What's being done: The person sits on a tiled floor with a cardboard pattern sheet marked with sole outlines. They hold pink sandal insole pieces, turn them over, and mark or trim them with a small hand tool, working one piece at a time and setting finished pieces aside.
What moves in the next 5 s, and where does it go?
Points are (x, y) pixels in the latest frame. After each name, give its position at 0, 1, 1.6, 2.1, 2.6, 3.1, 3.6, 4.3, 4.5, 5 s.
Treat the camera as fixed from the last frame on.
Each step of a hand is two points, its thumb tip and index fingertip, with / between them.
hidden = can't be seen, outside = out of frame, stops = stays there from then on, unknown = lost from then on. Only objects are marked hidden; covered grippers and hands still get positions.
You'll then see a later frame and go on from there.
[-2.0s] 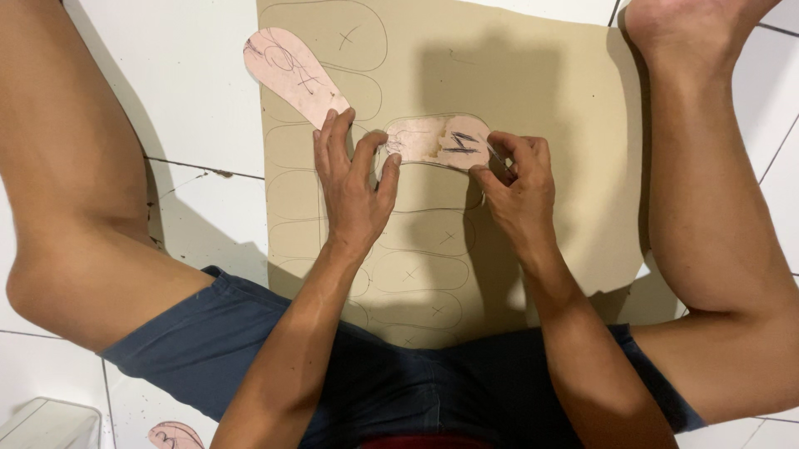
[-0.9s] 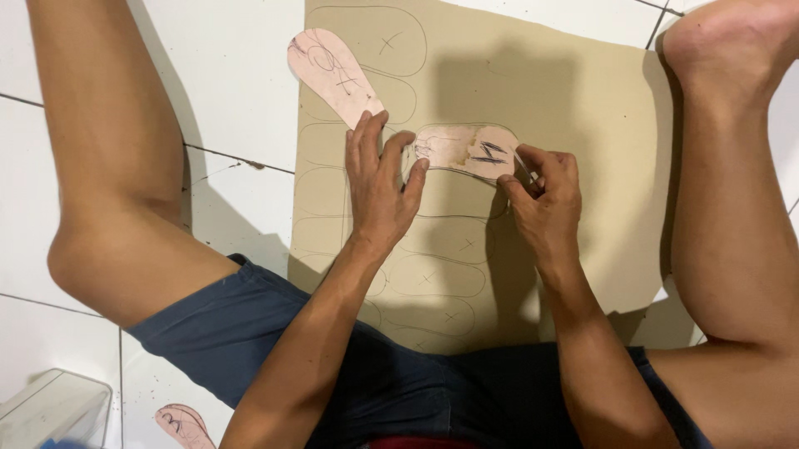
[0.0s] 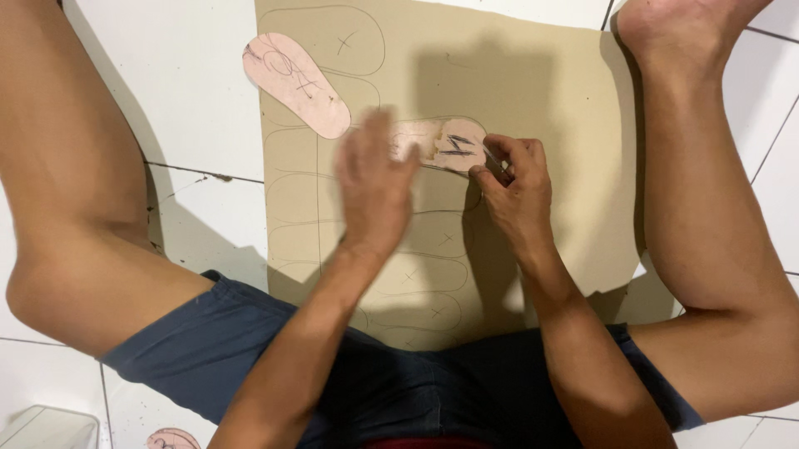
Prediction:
thin white pen refill: (497, 160) (370, 119) (437, 260) (434, 234) (406, 240) (410, 255) (520, 149) (433, 108) (509, 136) (503, 176)
left hand: (398, 169)/(414, 143) (454, 203)/(457, 156) (461, 184)/(462, 177) (446, 165)/(459, 158) (438, 154)/(456, 160) (442, 149)/(451, 154) (470, 179)/(470, 164) (459, 201)/(460, 162) (458, 197)/(451, 177) (465, 188)/(461, 173)
right hand: (476, 169)/(488, 142) (383, 122)/(404, 131) (421, 241)/(409, 217) (445, 207)/(436, 173) (411, 220)/(406, 200) (403, 229)/(393, 209) (504, 142)/(494, 112) (413, 116)/(408, 114) (492, 133)/(485, 134) (382, 207)/(380, 170)

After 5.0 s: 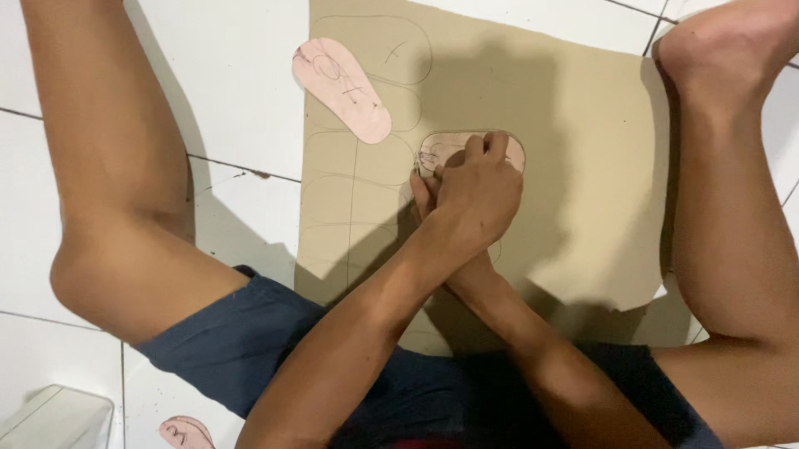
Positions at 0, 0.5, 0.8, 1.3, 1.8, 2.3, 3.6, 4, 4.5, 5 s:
pink insole template marked 4: (471, 151) (471, 156) (478, 160) (496, 106) (487, 105) (484, 106) (484, 106) (486, 105) stops
thin white pen refill: (539, 190) (530, 227) (564, 189) (593, 109) (551, 124) (548, 124) (544, 126) (549, 122) (573, 70) (643, 85)
left hand: (499, 200)/(495, 184) (488, 177)/(503, 174) (467, 178)/(485, 139) (417, 105)/(421, 80) (439, 128)/(432, 98) (439, 129)/(432, 99) (438, 131)/(431, 99) (464, 132)/(458, 94) (498, 162)/(506, 122) (466, 122)/(481, 76)
right hand: (417, 213)/(419, 177) (530, 197)/(528, 169) (566, 180)/(546, 163) (535, 123)/(535, 118) (520, 133)/(546, 104) (521, 136)/(541, 105) (524, 135)/(540, 107) (531, 131)/(544, 106) (563, 59)/(543, 57) (614, 67)/(590, 81)

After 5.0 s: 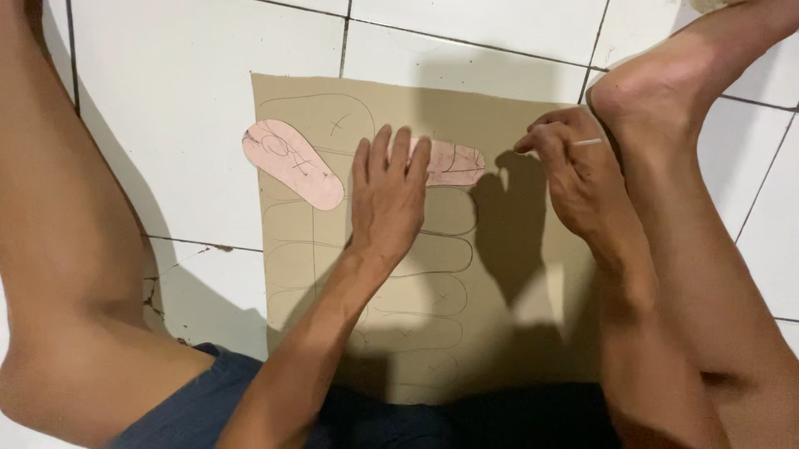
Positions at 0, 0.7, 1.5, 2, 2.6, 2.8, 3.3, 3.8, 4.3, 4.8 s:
pink insole template marked 4: (436, 162) (439, 117) (437, 116) (438, 116) (438, 122) (429, 121) (395, 324) (414, 270) (196, 243) (389, 210)
thin white pen refill: (568, 145) (534, 109) (500, 139) (498, 142) (524, 229) (527, 239) (438, 283) (495, 277) (307, 271) (379, 231)
left hand: (416, 180)/(422, 139) (380, 120)/(380, 94) (391, 138)/(383, 108) (393, 136)/(382, 105) (399, 141)/(396, 106) (407, 160)/(405, 135) (412, 313)/(407, 324) (393, 285)/(402, 263) (150, 254)/(179, 233) (330, 216)/(370, 213)
right hand: (538, 131)/(521, 141) (484, 132)/(486, 120) (479, 143)/(491, 119) (480, 142)/(493, 116) (506, 232)/(515, 205) (509, 251)/(518, 226) (432, 313)/(421, 295) (473, 282)/(473, 287) (263, 216)/(271, 230) (451, 208)/(444, 208)

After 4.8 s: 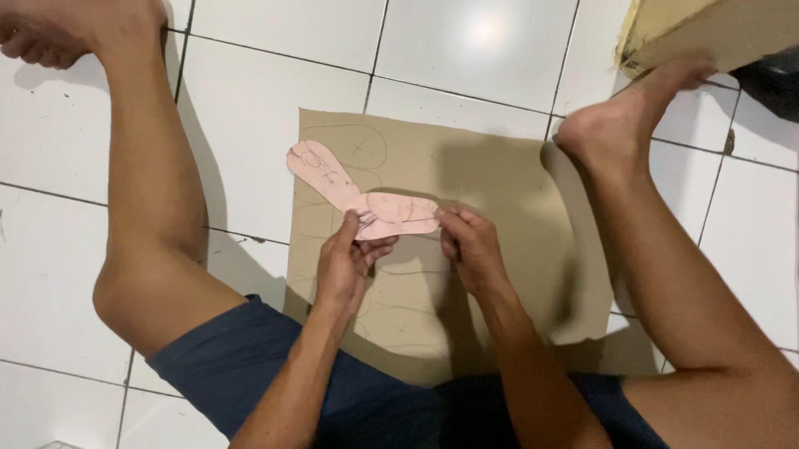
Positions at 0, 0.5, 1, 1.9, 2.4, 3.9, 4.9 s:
pink insole template marked 4: (393, 215) (443, 170) (424, 178) stops
thin white pen refill: (384, 229) (436, 207) (481, 187) (488, 192) (483, 187) stops
left hand: (348, 214)/(379, 217) (392, 188)/(382, 167) (393, 197)/(376, 171) (396, 201)/(386, 181) stops
right hand: (443, 216)/(437, 218) (489, 185)/(483, 183) (465, 180)/(465, 173) (461, 197)/(472, 179) stops

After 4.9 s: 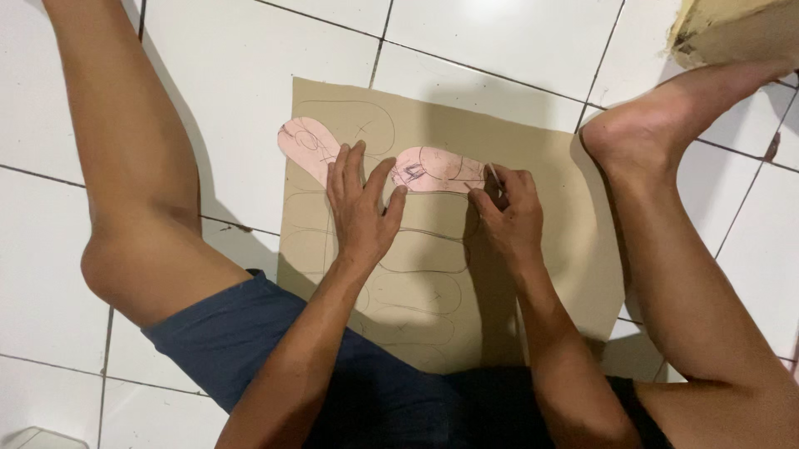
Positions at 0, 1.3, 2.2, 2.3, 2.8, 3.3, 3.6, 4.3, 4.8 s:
thin white pen refill: (497, 181) (496, 180) (493, 189) (492, 191) (469, 210) (542, 187) (498, 193) (490, 193) (488, 193)
right hand: (474, 191)/(489, 168) (471, 191)/(488, 166) (473, 197)/(492, 170) (473, 199)/(495, 170) (456, 218)/(484, 182) (526, 192)/(525, 184) (484, 203)/(493, 179) (478, 199)/(486, 175) (476, 200)/(485, 176)

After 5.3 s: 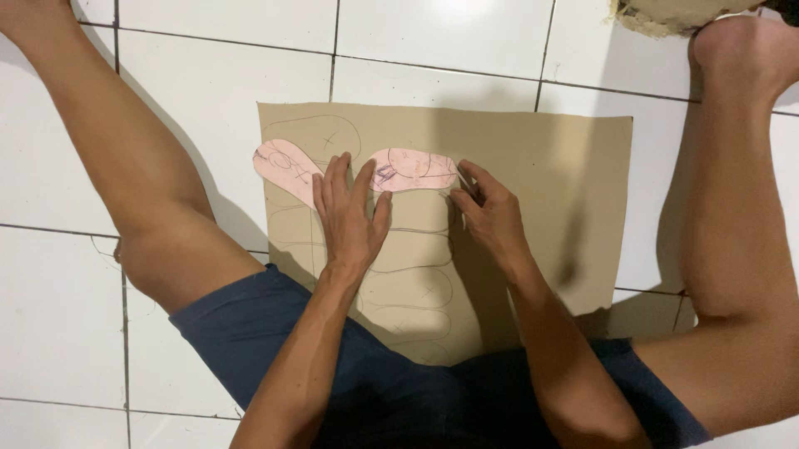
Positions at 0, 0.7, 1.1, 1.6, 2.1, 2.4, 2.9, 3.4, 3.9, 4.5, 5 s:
thin white pen refill: (467, 185) (463, 185) (480, 184) (499, 171) (452, 201) (454, 201) (526, 180) (471, 180) (463, 180) (463, 183) (510, 124)
left hand: (386, 196)/(371, 162) (387, 196)/(373, 165) (399, 195)/(387, 158) (418, 212)/(417, 180) (410, 209)/(407, 176) (416, 213)/(415, 178) (415, 214)/(415, 181) (406, 208)/(402, 172) (378, 195)/(365, 166) (379, 194)/(369, 167) (432, 224)/(429, 179)
right hand: (454, 194)/(463, 164) (451, 194)/(461, 165) (462, 184)/(478, 155) (487, 174)/(487, 164) (454, 198)/(469, 168) (452, 204)/(471, 164) (525, 182)/(535, 150) (463, 195)/(487, 155) (448, 186)/(460, 161) (449, 184)/(460, 162) (498, 118)/(492, 141)

